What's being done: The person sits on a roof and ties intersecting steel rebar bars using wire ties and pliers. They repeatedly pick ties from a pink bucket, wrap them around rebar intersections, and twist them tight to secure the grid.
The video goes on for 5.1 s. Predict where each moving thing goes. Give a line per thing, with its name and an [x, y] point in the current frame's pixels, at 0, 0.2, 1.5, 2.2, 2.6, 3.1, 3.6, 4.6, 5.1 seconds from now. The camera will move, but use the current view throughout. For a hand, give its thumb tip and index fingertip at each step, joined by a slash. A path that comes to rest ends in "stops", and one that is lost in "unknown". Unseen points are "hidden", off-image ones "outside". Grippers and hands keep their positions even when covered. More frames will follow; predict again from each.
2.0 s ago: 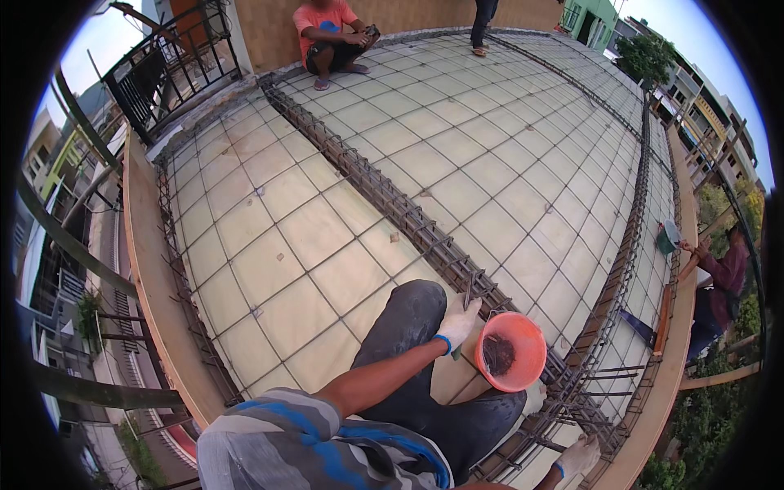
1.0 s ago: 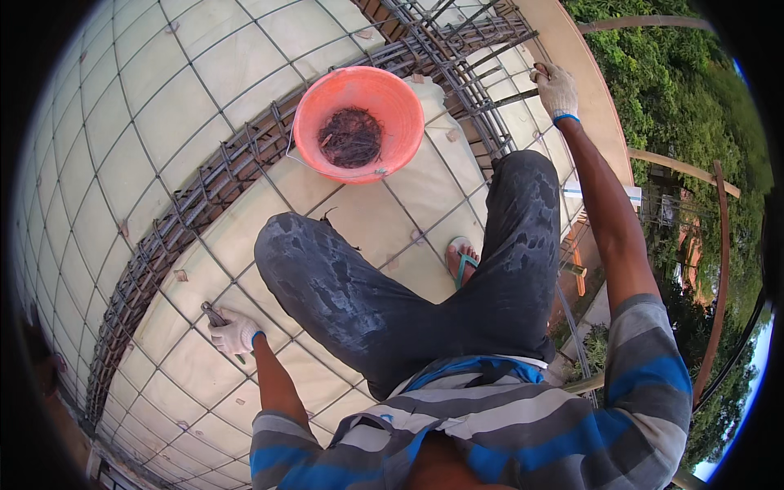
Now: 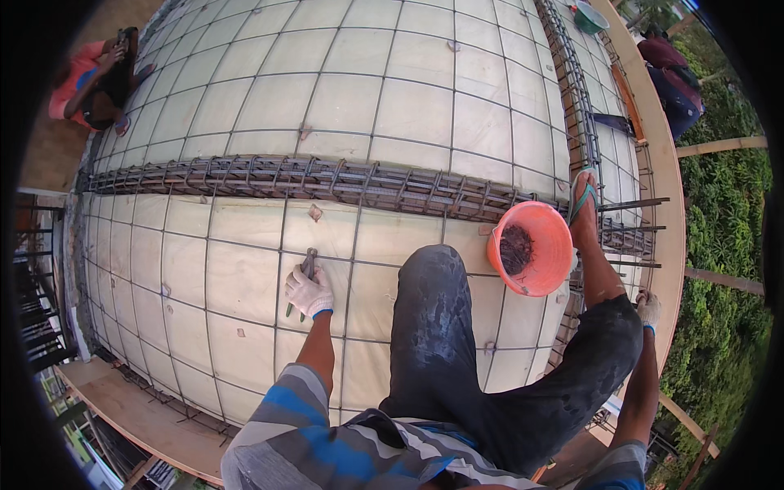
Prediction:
metal pliers with green handles: [305, 274] [315, 271] [310, 269] [296, 267] [327, 286] [328, 283] [332, 279] [353, 386] hidden
left hand: [317, 269]/[296, 266] [325, 268]/[304, 265] [319, 264]/[300, 262] [309, 260]/[287, 261] [340, 274]/[323, 277] [348, 269]/[337, 274] [350, 266]/[336, 268] [359, 362]/[358, 370] [376, 381]/[374, 381]
right hand: [643, 295]/[643, 293] [648, 294]/[652, 290] [638, 409]/[621, 413] [650, 291]/[653, 288] [641, 295]/[647, 287] [650, 293]/[655, 286] [650, 292]/[654, 288] [649, 290]/[658, 290] [550, 242]/[556, 237]

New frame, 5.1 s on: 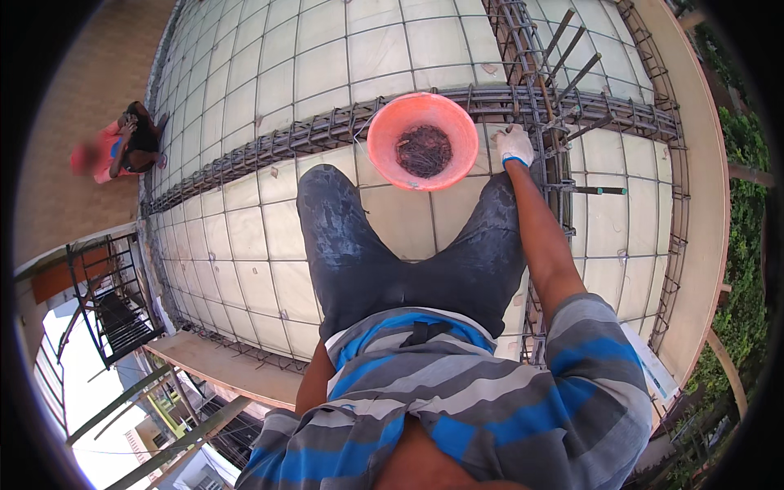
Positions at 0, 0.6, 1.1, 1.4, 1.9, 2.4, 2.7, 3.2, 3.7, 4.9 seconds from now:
metal pliers with green handles: hidden hidden hidden [350, 315] [355, 330] [305, 177] [406, 201] [346, 242] [353, 257] [345, 269]
left hand: [342, 298]/[347, 300] [341, 323]/[345, 325] [364, 297]/[366, 296] [349, 298]/[358, 304] [362, 319]/[365, 328] [314, 174]/[317, 180] [409, 212]/[400, 204] [357, 250]/[343, 251] [365, 264]/[349, 262] [351, 266]/[344, 260]
right hand: [497, 135]/[511, 129] [497, 137]/[505, 134] [512, 126]/[511, 128] [501, 137]/[514, 127] [520, 120]/[529, 117] [430, 169]/[432, 150] [459, 221]/[463, 208] [609, 236]/[621, 227] [607, 232]/[611, 234] [622, 209]/[628, 205]

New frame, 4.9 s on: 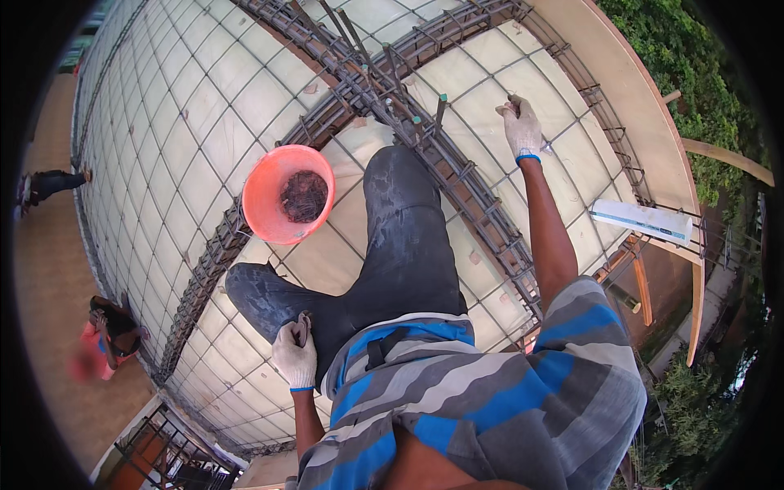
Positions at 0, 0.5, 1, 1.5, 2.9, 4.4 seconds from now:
right hand: [504, 106]/[509, 97] [468, 80]/[471, 64] [485, 89]/[486, 80] [484, 109]/[482, 91] [468, 96]/[475, 93] [344, 246]/[336, 236]

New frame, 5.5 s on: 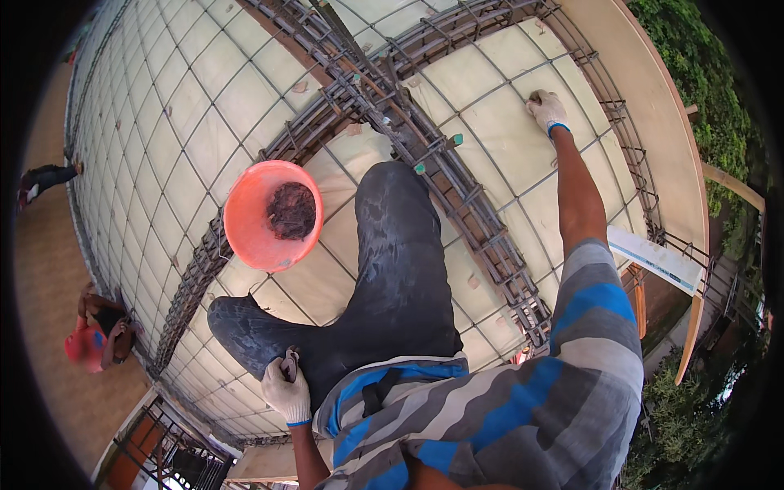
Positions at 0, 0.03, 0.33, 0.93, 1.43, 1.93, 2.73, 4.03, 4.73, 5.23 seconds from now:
metal pliers with green handles: [289, 366] [289, 368] [292, 364] [288, 359] [285, 353] [291, 356] [293, 346] [287, 345] stops
left hand: [291, 364]/[281, 361] [291, 366]/[281, 362] [294, 363]/[283, 360] [291, 358]/[281, 354] [288, 354]/[277, 349] [293, 357]/[282, 353] [296, 347]/[284, 345] [289, 344]/[279, 341] stops
right hand: [527, 101]/[532, 96] [527, 101]/[531, 96] [528, 81]/[538, 76] [524, 81]/[531, 77] [519, 80]/[528, 81] [543, 83]/[538, 87] [312, 248]/[301, 229] [485, 100]/[489, 101] [433, 91]/[426, 83] [474, 116]/[476, 109]

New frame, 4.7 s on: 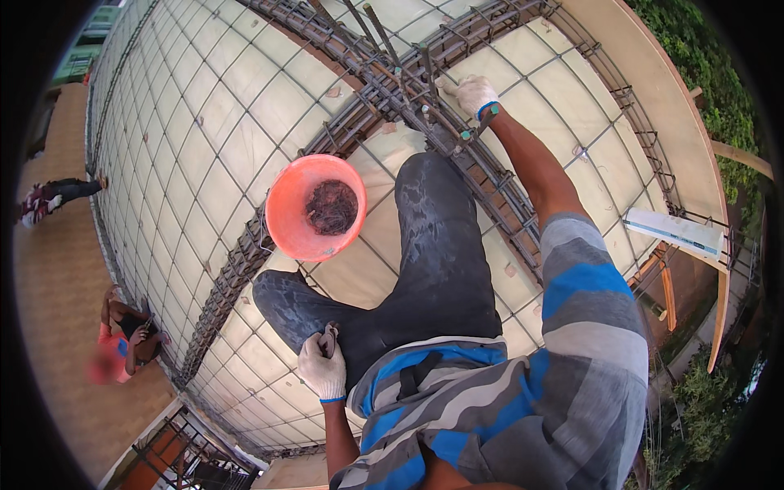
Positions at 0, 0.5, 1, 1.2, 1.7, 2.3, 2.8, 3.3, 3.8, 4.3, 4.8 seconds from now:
metal pliers with green handles: [327, 342] [326, 342] [323, 342] [323, 343] [324, 344] [327, 344] [333, 345] [338, 338] [346, 334] [341, 332] [330, 335]
left hand: [330, 338]/[320, 337] [330, 339]/[319, 337] [327, 337]/[318, 338] [328, 340]/[318, 338] [328, 342]/[318, 341] [330, 341]/[320, 338] [337, 342]/[326, 341] [343, 332]/[329, 333] [351, 330]/[337, 331] [346, 328]/[334, 329] [341, 339]/[326, 334]
right hand: [456, 96]/[449, 89] [496, 116]/[497, 109] [492, 115]/[489, 113] [492, 115]/[491, 112] [484, 126]/[485, 120] [502, 113]/[511, 107] [497, 110]/[503, 106] [512, 96]/[520, 100] [581, 87]/[565, 78] [348, 202]/[340, 190] [528, 135]/[521, 112]

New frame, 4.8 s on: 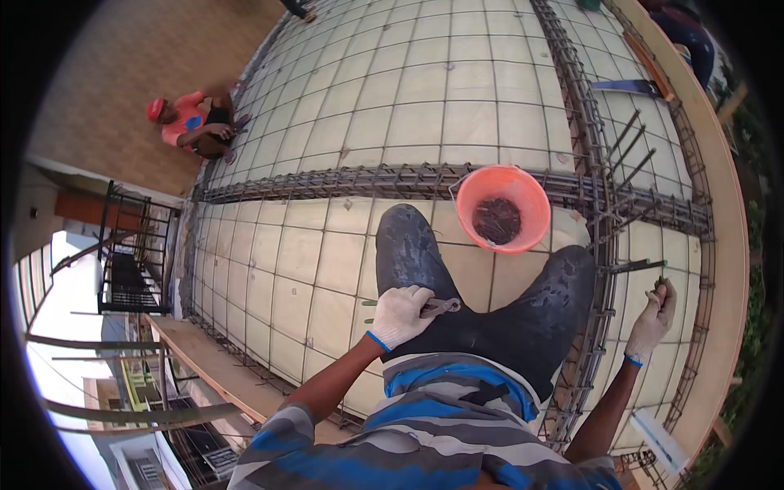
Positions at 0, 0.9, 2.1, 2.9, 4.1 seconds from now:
metal pliers with green handles: [430, 306] [420, 321] [411, 315] stops
left hand: [434, 316]/[428, 302] [423, 322]/[422, 311] [413, 317]/[414, 306] stops
right hand: [654, 295]/[660, 280] [642, 354]/[658, 348] [653, 372]/[659, 373] [628, 382]/[644, 380] [616, 406]/[622, 406]

